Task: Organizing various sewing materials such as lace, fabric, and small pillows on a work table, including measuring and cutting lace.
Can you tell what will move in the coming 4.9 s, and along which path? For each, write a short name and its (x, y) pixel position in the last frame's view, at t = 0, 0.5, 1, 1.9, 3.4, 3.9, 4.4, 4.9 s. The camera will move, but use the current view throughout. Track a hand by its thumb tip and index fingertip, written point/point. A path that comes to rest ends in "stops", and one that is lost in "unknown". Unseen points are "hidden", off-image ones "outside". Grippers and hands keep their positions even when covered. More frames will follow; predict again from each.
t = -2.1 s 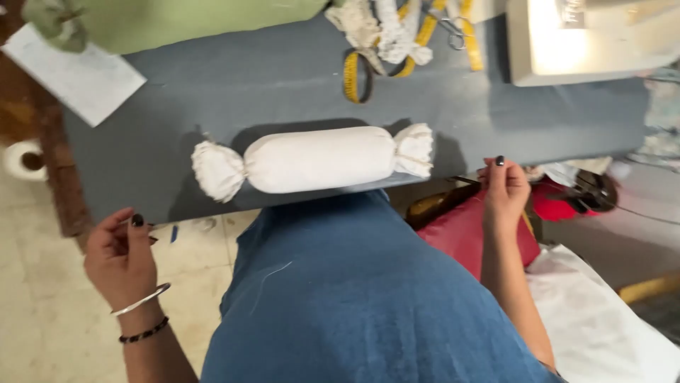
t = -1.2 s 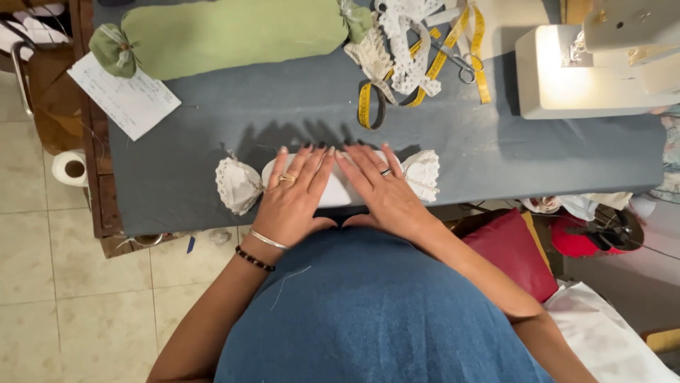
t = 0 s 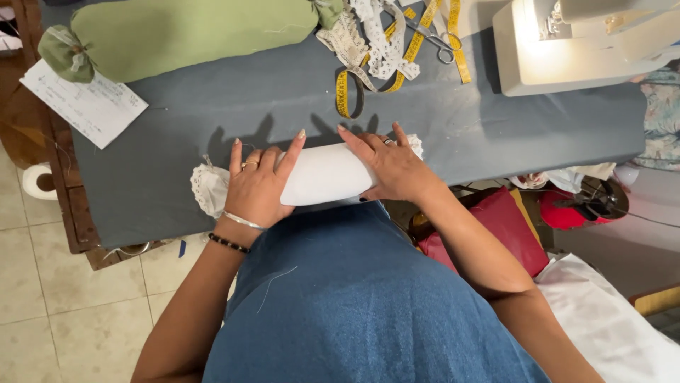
white bolster pillow: (316, 174) (272, 203) (251, 154) (238, 152) stops
left hand: (289, 204)/(298, 139) (253, 235)/(226, 188) (239, 199)/(204, 129) (245, 193)/(184, 162) (116, 273)/(115, 256) (244, 268)/(254, 258) (77, 325)/(63, 326) (143, 321)/(111, 311)
right hand: (367, 199)/(343, 131) (329, 201)/(285, 160) (305, 157)/(256, 112) (282, 153)/(274, 96) (382, 176)/(374, 153) (322, 209)/(315, 198) (353, 178)/(345, 158) (336, 159)/(331, 150)

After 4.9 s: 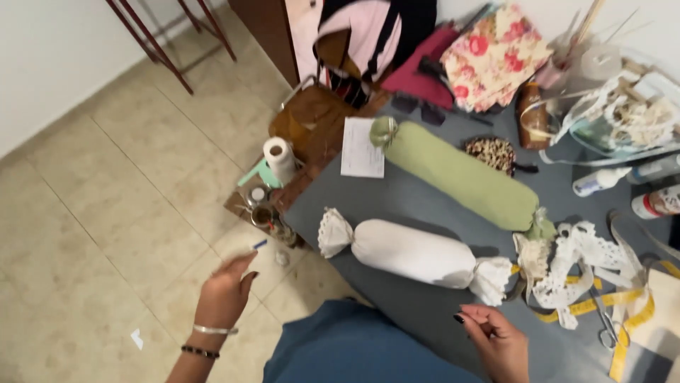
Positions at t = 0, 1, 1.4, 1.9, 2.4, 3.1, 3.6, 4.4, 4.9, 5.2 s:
white bolster pillow: (412, 253) (412, 253) (412, 253) (412, 253) (412, 253) (411, 246) (409, 229) (420, 235) stops
green bolster pillow: (460, 176) (460, 176) (460, 176) (460, 176) (460, 176) (460, 176) (460, 176) (458, 174) (461, 125) (469, 105)
left hand: (255, 276)/(254, 252) (319, 313)/(297, 315) (263, 306)/(253, 281) (242, 298)/(246, 288) (348, 264)/(360, 256) (423, 269)/(433, 227) (394, 254)/(435, 208) (426, 194)/(478, 146) (446, 138)/(500, 113) (437, 110)/(496, 81)
right hand: (464, 319)/(466, 309) (447, 318)/(443, 307) (389, 302)/(387, 295) (352, 319)/(353, 309) (471, 382)/(475, 371) outside (534, 333)/(530, 331) (486, 196)/(491, 177) (604, 171)/(614, 145) unknown

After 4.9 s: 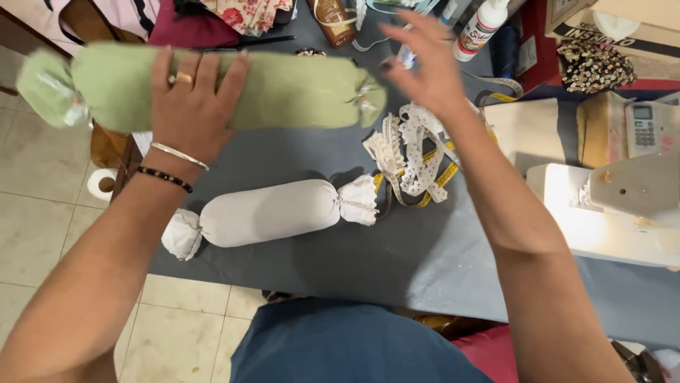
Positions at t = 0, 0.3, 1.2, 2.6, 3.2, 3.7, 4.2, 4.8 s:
green bolster pillow: (212, 89) (187, 68) (212, 111) stops
cream lace bundle: (385, 149) (385, 149) (399, 86) (464, 258) (418, 256) (435, 259) (437, 241) outside
left hand: (218, 107)/(241, 54) (167, 88)/(189, 24) (352, 124)/(377, 139) (450, 250)/(456, 244) (420, 256)/(432, 245) (401, 266)/(408, 254) (398, 245)/(408, 230) (417, 2)/outside

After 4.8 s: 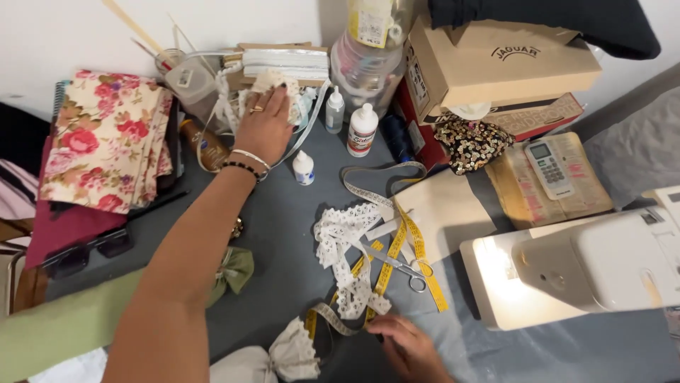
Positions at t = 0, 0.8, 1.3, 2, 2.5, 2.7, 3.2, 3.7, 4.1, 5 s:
cream lace bundle: (274, 89) (214, 94) (214, 94) (214, 94) (214, 94) (214, 94) hidden hidden hidden hidden
long white lace strip: (346, 250) (346, 250) (346, 250) (346, 250) (346, 250) (346, 250) (346, 250) (342, 237) (343, 235) outside
white pom-pom trim: (224, 101) (224, 99) (243, 114) (243, 105) (239, 94) (236, 94) (268, 112) hidden hidden hidden
left hand: (292, 126)/(287, 95) (273, 113)/(272, 113) (235, 100)/(234, 103) (219, 101)/(221, 107) (287, 105)/(287, 100) (247, 126)/(237, 120) (248, 94)/(241, 98) (294, 127)/(287, 120) (340, 226)/(346, 191) outside
right hand: (384, 336)/(368, 329) (305, 141)/(292, 127) (281, 99)/(285, 106) (257, 102)/(281, 116) (275, 95)/(268, 79) (268, 105)/(263, 94) (281, 102)/(274, 103) (339, 204)/(335, 194) (345, 210)/(344, 204) outside

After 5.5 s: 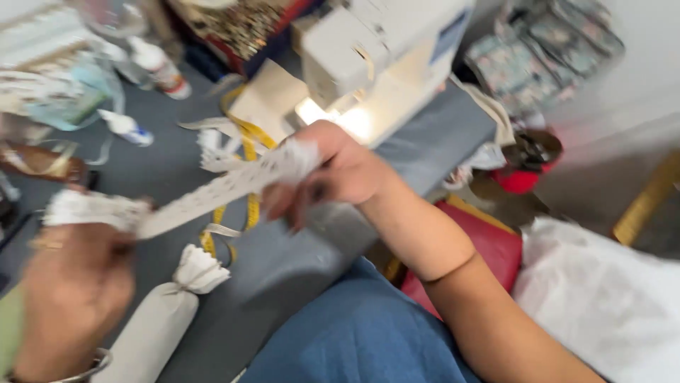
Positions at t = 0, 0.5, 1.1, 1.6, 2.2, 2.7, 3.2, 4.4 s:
long white lace strip: (197, 200) (141, 285) (107, 325) (136, 220) (126, 300) (161, 268) (227, 281) (184, 292)
left hand: (127, 257)/(132, 221) outside/(141, 330) outside unknown
right hand: (302, 190)/(279, 202) (254, 134)/(223, 96) (297, 257)/(291, 257) (346, 146)/(348, 141) (355, 171)/(335, 151) (226, 283)/(227, 288) (278, 135)/(254, 97) (244, 252)/(187, 215)

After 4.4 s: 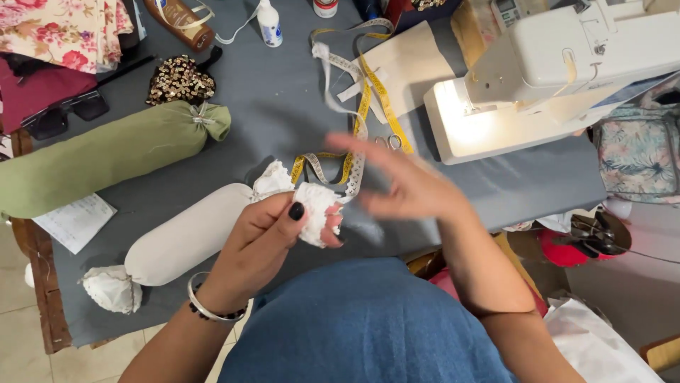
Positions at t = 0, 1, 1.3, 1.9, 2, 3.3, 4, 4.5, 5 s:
long white lace strip: (317, 211) (324, 213) (326, 209) (355, 198) (368, 214) (311, 187) outside hidden hidden
left hand: (304, 212)/(331, 225) (320, 227)/(336, 256) (319, 213)/(335, 247) (339, 221)/(330, 217) (348, 246)/(355, 255) (314, 211)/(317, 212) (247, 223)/(243, 205) (249, 218)/(244, 202) (253, 207)/(253, 197)
right hand: (357, 198)/(333, 139) (339, 226)/(309, 165) (318, 201)/(324, 187) (465, 158)/(371, 139) (453, 125)/(364, 100) (328, 192)/(312, 171) outside unknown

